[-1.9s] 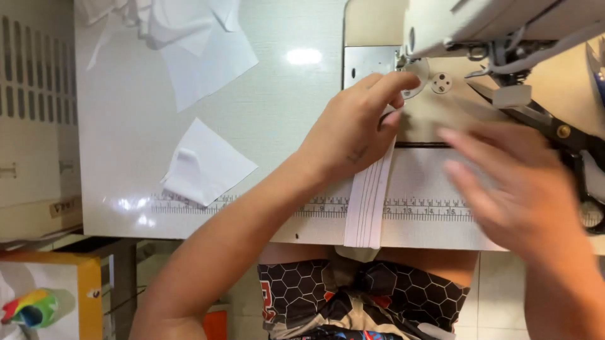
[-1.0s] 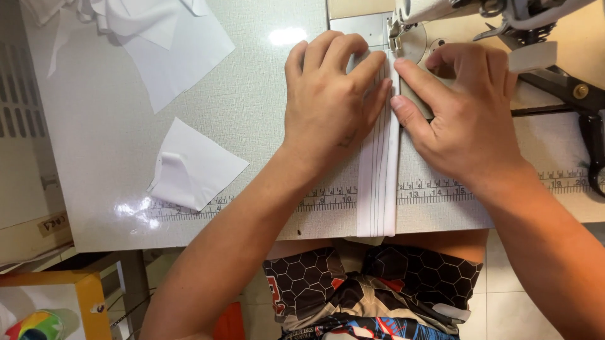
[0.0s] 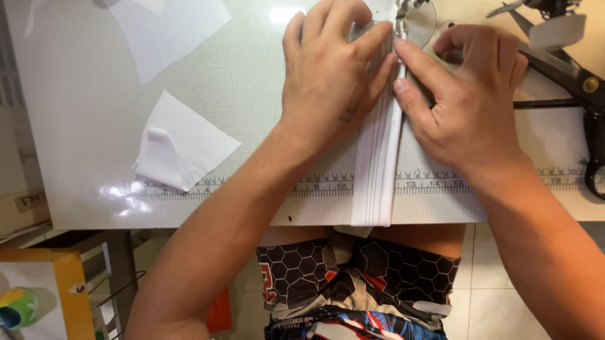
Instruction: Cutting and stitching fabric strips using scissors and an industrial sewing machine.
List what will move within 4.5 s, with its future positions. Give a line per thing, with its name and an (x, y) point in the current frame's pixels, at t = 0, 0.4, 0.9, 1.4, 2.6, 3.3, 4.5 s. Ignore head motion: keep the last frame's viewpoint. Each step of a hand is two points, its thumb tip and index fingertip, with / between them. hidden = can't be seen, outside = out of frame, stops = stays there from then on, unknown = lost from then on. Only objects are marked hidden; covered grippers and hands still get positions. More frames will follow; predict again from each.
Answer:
white fabric strip with stitched lines: (377, 151) (379, 149) (380, 146) (379, 147) (377, 138) (374, 151) (368, 158)
left hand: (393, 55)/(383, 37) (391, 52)/(381, 33) (392, 52)/(383, 37) (399, 52)/(383, 41) (375, 239)/(377, 228) (373, 257)/(372, 256) (364, 263)/(361, 260)
right hand: (401, 80)/(402, 39) (399, 78)/(400, 39) (402, 77)/(402, 36) (397, 89)/(402, 45) (398, 137)/(391, 103) (395, 141)/(386, 106) (388, 146)/(380, 107)

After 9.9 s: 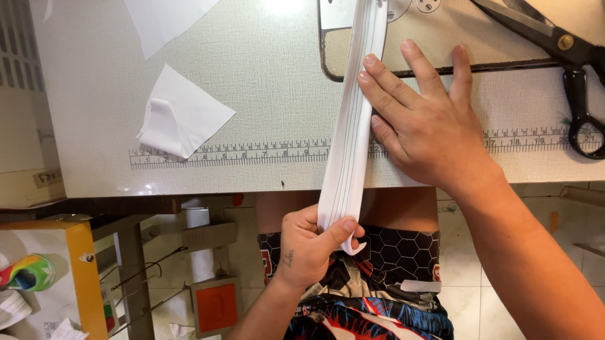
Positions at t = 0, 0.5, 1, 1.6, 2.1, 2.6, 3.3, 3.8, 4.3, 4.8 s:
left hand: (355, 222)/(357, 227) (355, 222)/(356, 227) (353, 223)/(354, 226) (358, 227)/(359, 232) (360, 227)/(364, 232) (364, 233)/(369, 234) (364, 233)/(369, 234) (364, 231)/(367, 232) (363, 223)/(368, 224) (370, 216)/(377, 218)

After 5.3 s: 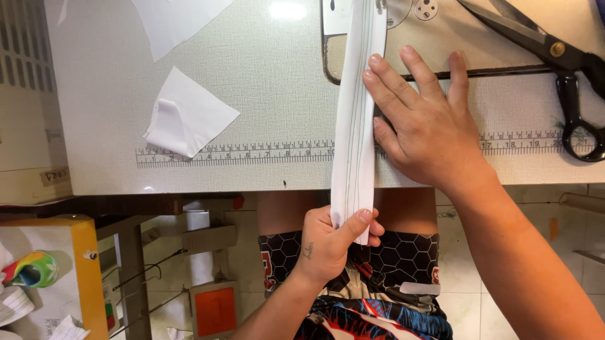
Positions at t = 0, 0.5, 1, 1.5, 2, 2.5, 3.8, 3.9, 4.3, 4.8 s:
white fabric strip with stitched lines: (355, 118) (352, 116) (351, 111) (347, 104) (349, 98) (351, 96) (354, 82) (354, 81) (355, 76) (354, 70)
left hand: (369, 212)/(377, 216) (363, 209)/(372, 214) (360, 208)/(372, 209) (362, 201)/(362, 184) (356, 196)/(352, 167) (364, 198)/(356, 165) (378, 193)/(358, 144) (378, 191)/(359, 144) (383, 190)/(360, 140) (385, 193)/(361, 139)

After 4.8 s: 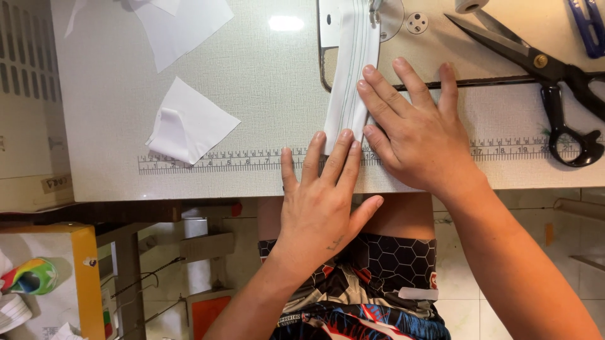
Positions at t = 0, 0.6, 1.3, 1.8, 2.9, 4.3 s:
white fabric strip with stitched lines: (350, 79) (350, 75) (351, 66) (352, 61) (354, 51) (351, 28)
left hand: (381, 198)/(357, 146) (377, 193)/(355, 145) (382, 177)/(356, 134) (382, 173)/(359, 126) (385, 171)/(362, 100) (375, 130)/(365, 66)
right hand: (365, 128)/(362, 85) (366, 127)/(361, 86) (366, 129)/(360, 84) (366, 127)/(361, 85) (369, 126)/(364, 82) (371, 103)/(367, 53)

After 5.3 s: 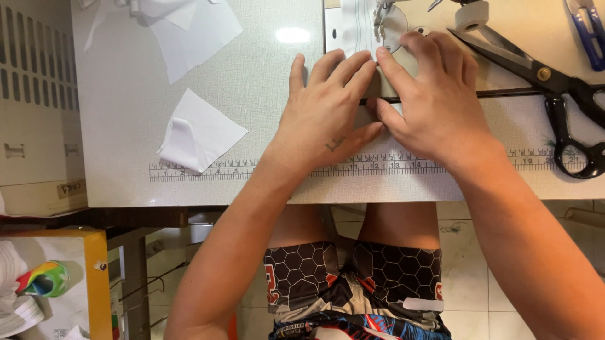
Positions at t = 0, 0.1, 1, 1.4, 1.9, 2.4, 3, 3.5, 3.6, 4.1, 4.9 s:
white fabric strip with stitched lines: (359, 28) (358, 26) (357, 11) (354, 4) outside outside outside outside outside outside outside
large black tailor's scissors: (544, 74) (544, 74) (544, 74) (544, 74) (544, 74) (543, 72) (542, 68) (404, 161) (358, 165) (323, 144) (311, 149)
left hand: (381, 128)/(374, 61) (380, 125)/(374, 58) (378, 124)/(373, 47) (378, 117)/(371, 36) (367, 73)/(355, 37) (372, 58)/(357, 1) (312, 67)/(294, 69) (262, 75)/(252, 84) (262, 76)/(252, 84) (261, 77)/(257, 87) (263, 78)/(260, 88)
right hand: (377, 106)/(382, 53) (378, 104)/(382, 47) (373, 103)/(383, 46) (371, 103)/(384, 49) (376, 104)/(385, 59) (578, 114)/(587, 82) (558, 152)/(576, 122) (438, 207)/(420, 209) (402, 204)/(388, 207) (357, 165)/(344, 182) (336, 176)/(345, 198)

